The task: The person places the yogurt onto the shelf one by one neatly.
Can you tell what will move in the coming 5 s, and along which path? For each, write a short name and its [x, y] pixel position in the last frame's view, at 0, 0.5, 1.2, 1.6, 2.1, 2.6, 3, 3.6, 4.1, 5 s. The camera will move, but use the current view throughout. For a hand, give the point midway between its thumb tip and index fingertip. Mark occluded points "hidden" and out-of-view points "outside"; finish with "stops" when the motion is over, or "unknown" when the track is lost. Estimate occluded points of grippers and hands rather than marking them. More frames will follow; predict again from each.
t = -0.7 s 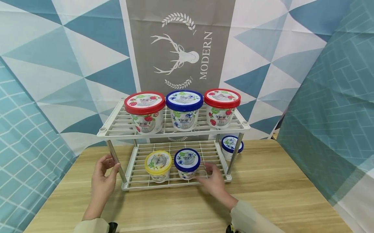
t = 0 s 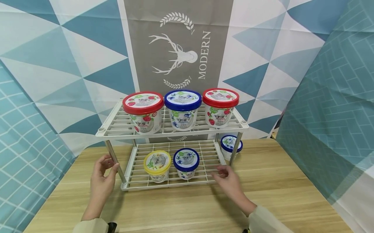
right hand: [212, 173] [232, 169] [238, 160] [240, 156] [239, 154] [239, 153] [237, 151] [233, 150] stops

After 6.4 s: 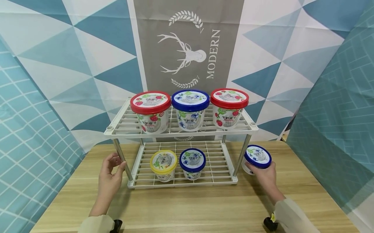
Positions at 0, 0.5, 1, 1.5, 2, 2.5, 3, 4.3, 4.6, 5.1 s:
white yogurt tub with blue lid: [257, 160] [259, 162] [261, 164] [262, 167] [262, 171] [260, 174] [259, 175] [246, 178] [243, 178] [236, 178]

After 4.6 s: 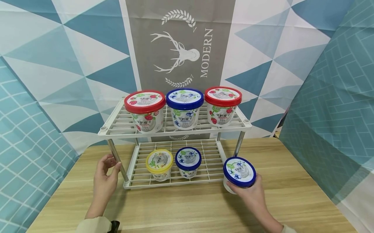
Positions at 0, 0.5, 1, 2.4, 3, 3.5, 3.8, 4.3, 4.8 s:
white yogurt tub with blue lid: [238, 175] [231, 175] [223, 173] [218, 166] [216, 164] stops
right hand: [237, 178] [229, 179] [221, 177] [215, 170] [214, 167] [213, 167] stops

